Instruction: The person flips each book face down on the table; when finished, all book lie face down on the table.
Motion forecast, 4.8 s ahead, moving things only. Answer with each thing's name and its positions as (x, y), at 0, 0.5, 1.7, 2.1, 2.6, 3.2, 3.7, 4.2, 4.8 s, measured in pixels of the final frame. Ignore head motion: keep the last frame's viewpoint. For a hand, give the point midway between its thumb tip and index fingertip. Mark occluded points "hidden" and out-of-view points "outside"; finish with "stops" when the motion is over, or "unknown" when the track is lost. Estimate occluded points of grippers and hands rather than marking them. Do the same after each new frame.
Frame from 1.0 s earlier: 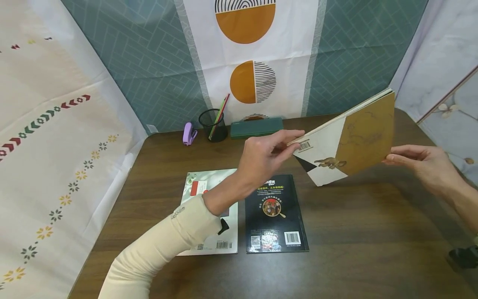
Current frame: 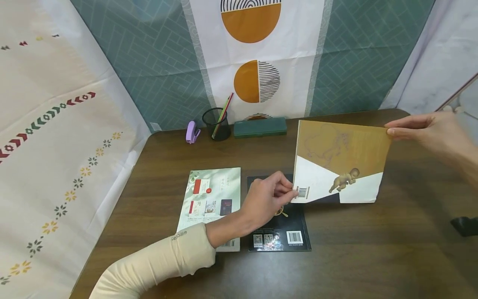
gold and white book: (341, 163) (337, 176) (344, 193) (345, 195) stops
left hand: (293, 194) (298, 213) (329, 234) (335, 238) (340, 244) (338, 241) (318, 209) (296, 189) (297, 192)
right hand: (384, 129) (369, 131) (348, 139) (342, 142) (337, 145) (333, 146) (343, 155) (364, 175) (383, 187)

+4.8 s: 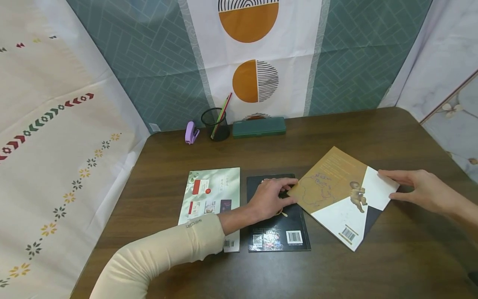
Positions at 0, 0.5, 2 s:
gold and white book: (344, 196) (345, 198) (356, 203)
left hand: (296, 191) (299, 198) (319, 230)
right hand: (383, 186) (384, 184) (372, 168)

